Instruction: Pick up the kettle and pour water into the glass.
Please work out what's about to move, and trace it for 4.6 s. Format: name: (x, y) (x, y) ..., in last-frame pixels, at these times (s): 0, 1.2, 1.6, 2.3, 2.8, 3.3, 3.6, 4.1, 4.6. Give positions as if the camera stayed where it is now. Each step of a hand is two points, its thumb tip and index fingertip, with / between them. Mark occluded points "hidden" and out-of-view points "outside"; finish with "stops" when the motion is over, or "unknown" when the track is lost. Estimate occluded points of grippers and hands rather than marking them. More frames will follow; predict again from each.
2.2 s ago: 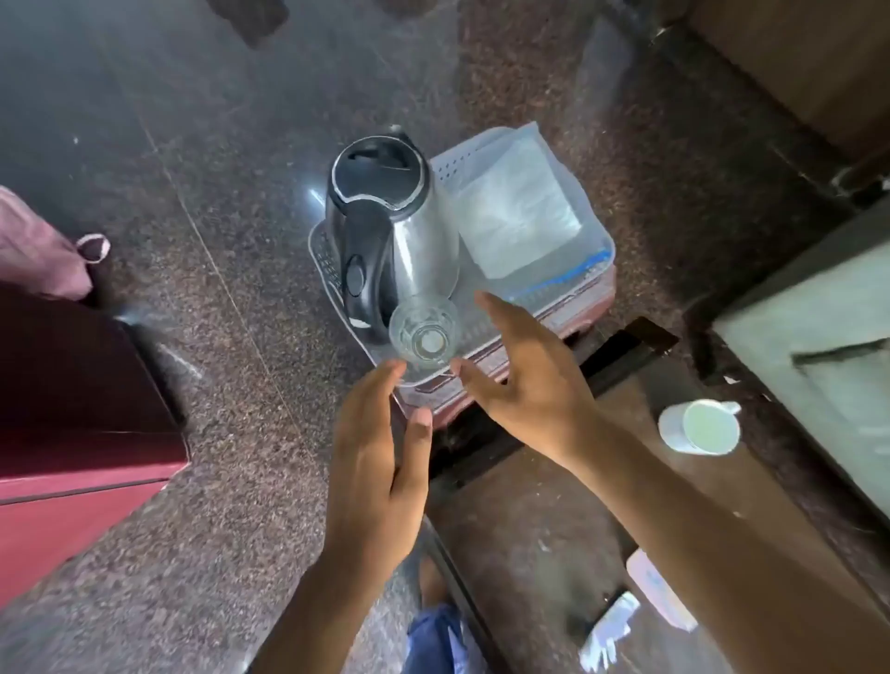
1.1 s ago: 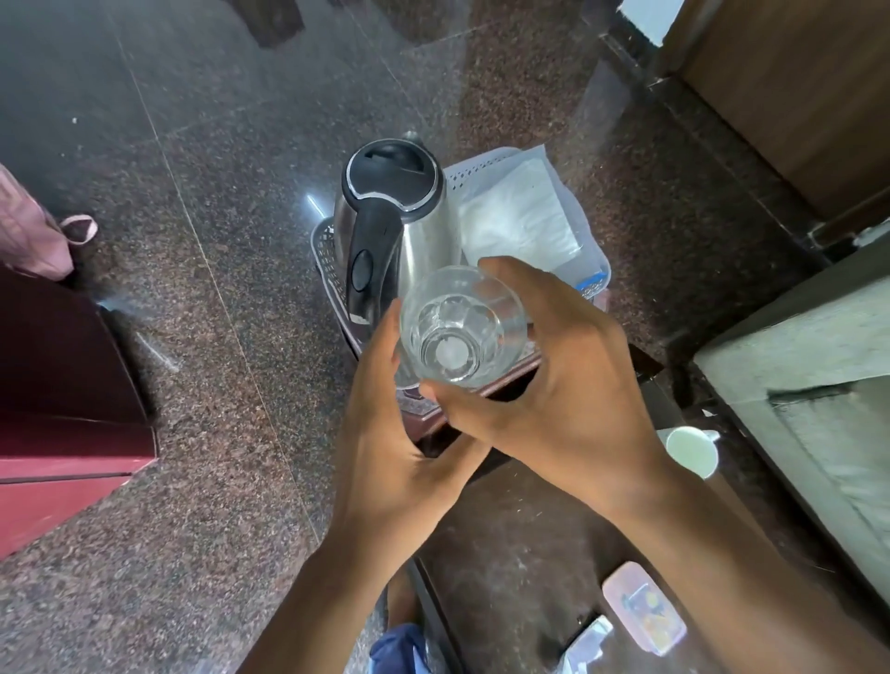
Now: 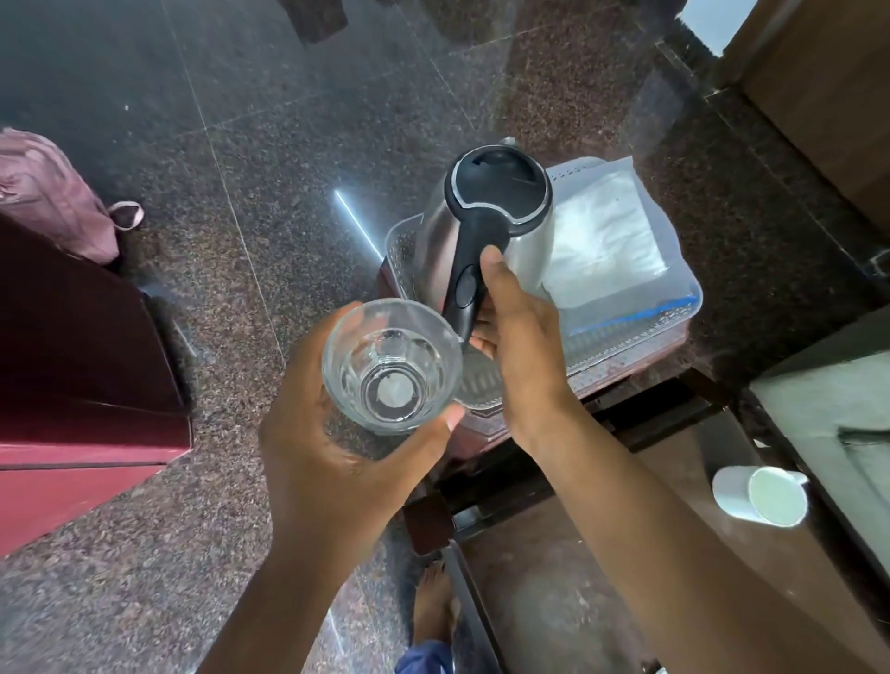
clear drinking glass: (392, 368) (426, 270) (654, 370) outside outside outside outside outside outside
steel kettle with black lid and handle: (484, 236) (631, 165) outside hidden outside outside outside outside outside
left hand: (453, 406)/(363, 309) (489, 314)/(410, 202) (717, 446)/(663, 299) outside outside outside outside outside outside
right hand: (485, 255)/(450, 307) (675, 174)/(632, 292) outside unknown

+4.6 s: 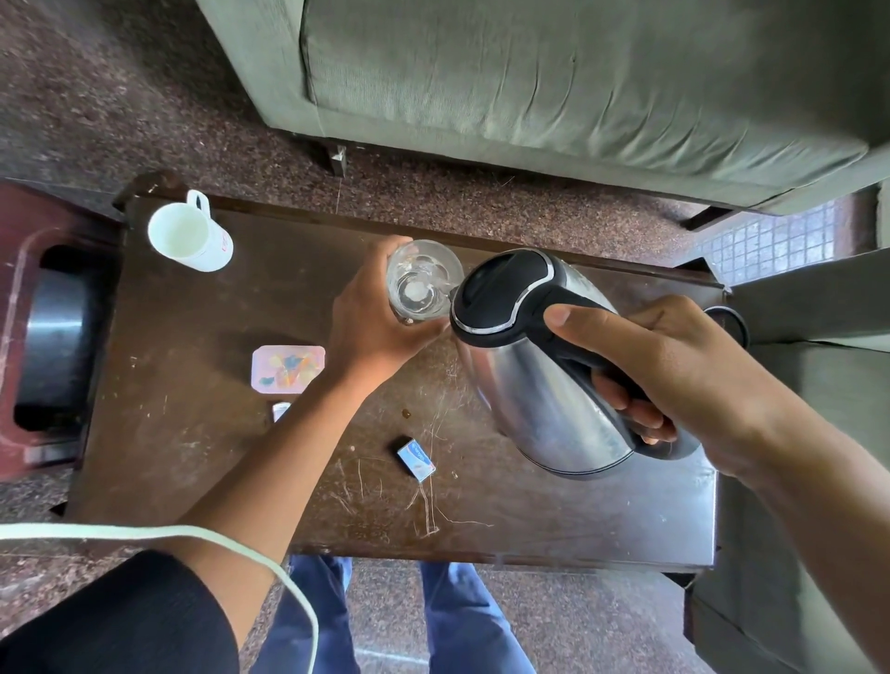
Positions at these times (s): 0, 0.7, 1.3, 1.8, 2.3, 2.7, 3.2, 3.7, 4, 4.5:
steel kettle with black lid and handle: (542, 361) (549, 363) (551, 377) (551, 381) (550, 379) (551, 381) (549, 381) (548, 373) stops
left hand: (453, 315)/(407, 244) (456, 316)/(411, 245) (460, 321)/(415, 252) (458, 326)/(416, 256) (458, 326)/(414, 259) (456, 328)/(415, 259) (454, 325)/(413, 257) (452, 323)/(415, 255) stops
right hand: (548, 320)/(624, 404) (560, 318)/(639, 405) (561, 334)/(639, 420) (558, 337)/(637, 422) (559, 334)/(635, 421) (557, 340)/(633, 424) (556, 341)/(631, 422) (553, 335)/(635, 415) (552, 331)/(634, 414) (552, 328)/(631, 407)

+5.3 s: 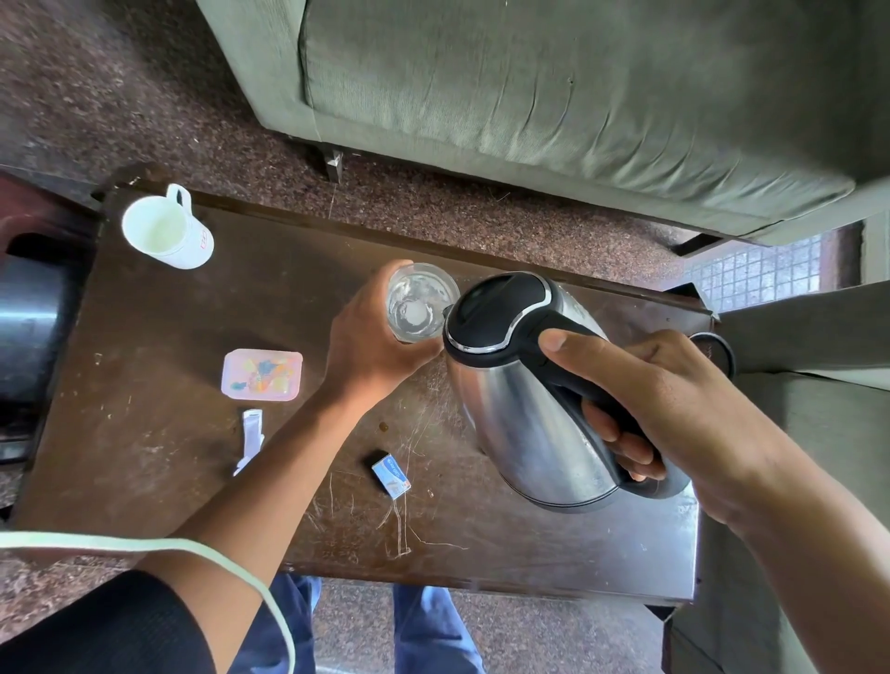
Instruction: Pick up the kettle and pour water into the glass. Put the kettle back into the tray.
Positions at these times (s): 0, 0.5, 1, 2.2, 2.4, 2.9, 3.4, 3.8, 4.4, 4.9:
steel kettle with black lid and handle: (533, 389) (529, 367) (565, 304) (569, 267) (514, 231) outside outside outside outside outside
left hand: (450, 334)/(413, 265) (452, 332)/(411, 264) (458, 330)/(410, 273) (437, 348)/(384, 258) (392, 338)/(346, 227) (129, 380)/outside outside outside outside outside
right hand: (543, 348)/(619, 439) (580, 360)/(639, 454) (682, 336)/(673, 452) (694, 296)/(675, 422) (641, 260)/(628, 411) outside/(126, 379) unknown

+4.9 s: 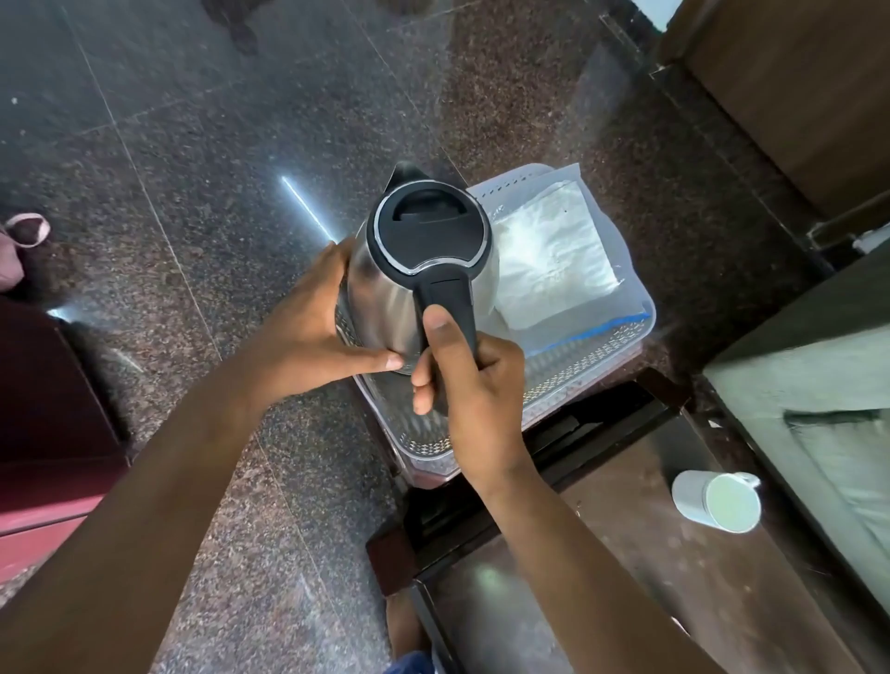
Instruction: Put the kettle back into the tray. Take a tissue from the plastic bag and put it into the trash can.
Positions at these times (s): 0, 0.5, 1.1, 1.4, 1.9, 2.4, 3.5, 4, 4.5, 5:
steel kettle with black lid and handle: (421, 274) (444, 275) (444, 275) (444, 275) (444, 275) (444, 275) hidden hidden hidden hidden
clear plastic bag with blue zip: (563, 261) (563, 261) (563, 261) (551, 253) (544, 254) (575, 240) outside outside outside outside
stack of white tissues: (552, 254) (552, 254) (552, 254) (552, 254) (552, 254) (567, 239) outside outside outside outside
left hand: (406, 361)/(381, 229) (465, 250)/(474, 134) (598, 358)/(579, 300) (583, 351)/(549, 307) (579, 346)/(549, 309) (593, 344)/(574, 301) outside outside outside outside
right hand: (431, 315)/(416, 382) (589, 309)/(581, 301) (605, 246)/(627, 207) (587, 223)/(594, 188) (576, 223)/(581, 211) (612, 246)/(610, 237) outside outside outside outside

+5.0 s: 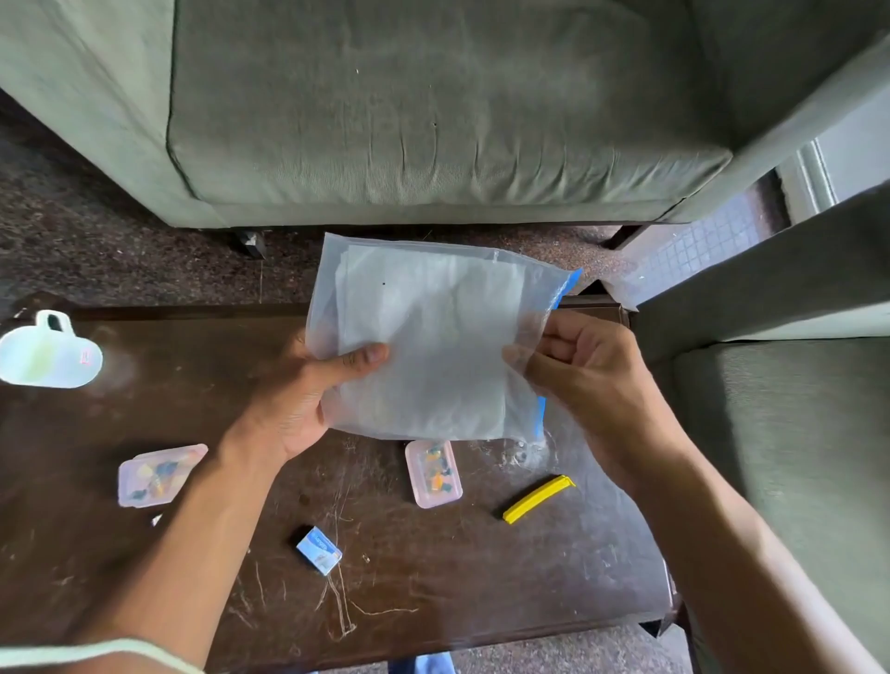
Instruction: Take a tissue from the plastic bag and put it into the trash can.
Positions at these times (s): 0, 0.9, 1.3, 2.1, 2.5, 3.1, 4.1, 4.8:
clear plastic bag with blue zip: (434, 341) (454, 360) (433, 352) (447, 325) (451, 333) (452, 345) (253, 346) outside
stack of white tissues: (428, 342) (476, 361) (576, 363) (656, 368) (622, 373) (589, 364) (652, 355) (652, 355)
left hand: (381, 356)/(386, 308) (382, 351)/(400, 329) (375, 341)/(385, 310) (403, 324)/(422, 295) (407, 333)/(428, 305) (405, 343)/(426, 315) (109, 360)/(152, 324) outside
right hand: (509, 355)/(500, 335) (522, 375)/(511, 354) (615, 379)/(609, 351) (721, 388)/(705, 351) (703, 376)/(663, 347) (639, 359)/(608, 331) (302, 350)/(296, 341) outside

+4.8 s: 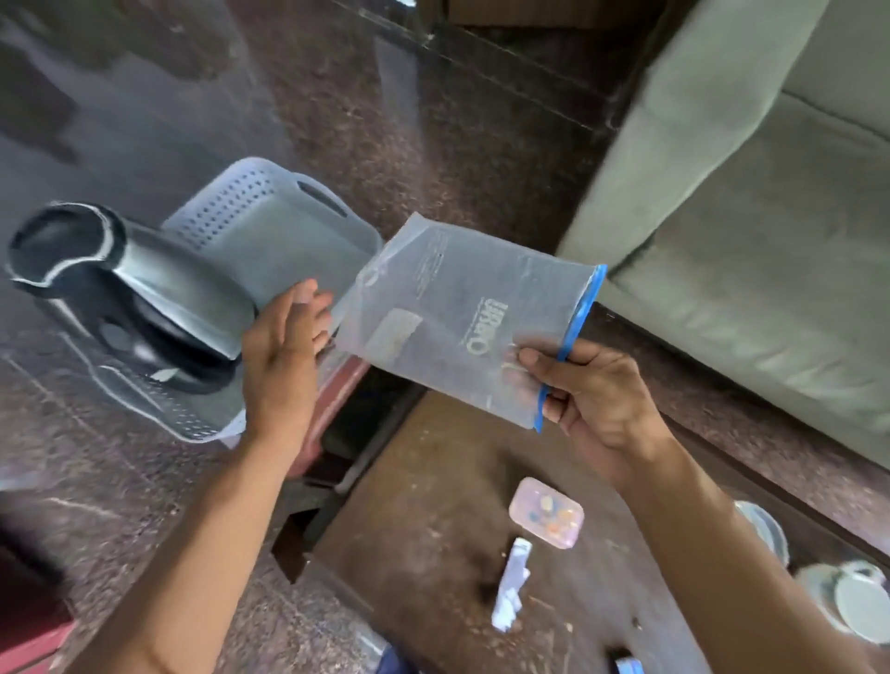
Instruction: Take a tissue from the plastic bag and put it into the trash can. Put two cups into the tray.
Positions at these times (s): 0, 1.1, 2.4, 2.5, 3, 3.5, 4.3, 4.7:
clear plastic bag with blue zip: (466, 320) (317, 239) (303, 255) (303, 255) (303, 255) hidden hidden hidden
small white cup: (848, 599) (848, 599) (848, 599) (848, 599) (848, 599) (848, 599) (847, 598) outside
left hand: (303, 292)/(320, 285) (310, 348)/(319, 310) (325, 315)/(325, 266) (353, 322)/(357, 271) (559, 432)/(583, 394) (803, 568)/(818, 513) outside outside
right hand: (525, 362)/(515, 346) (319, 276)/(340, 251) (360, 267)/(357, 245) (408, 278)/(396, 260) (637, 427)/(645, 384) (850, 596)/(887, 557) (826, 618)/(878, 591) outside

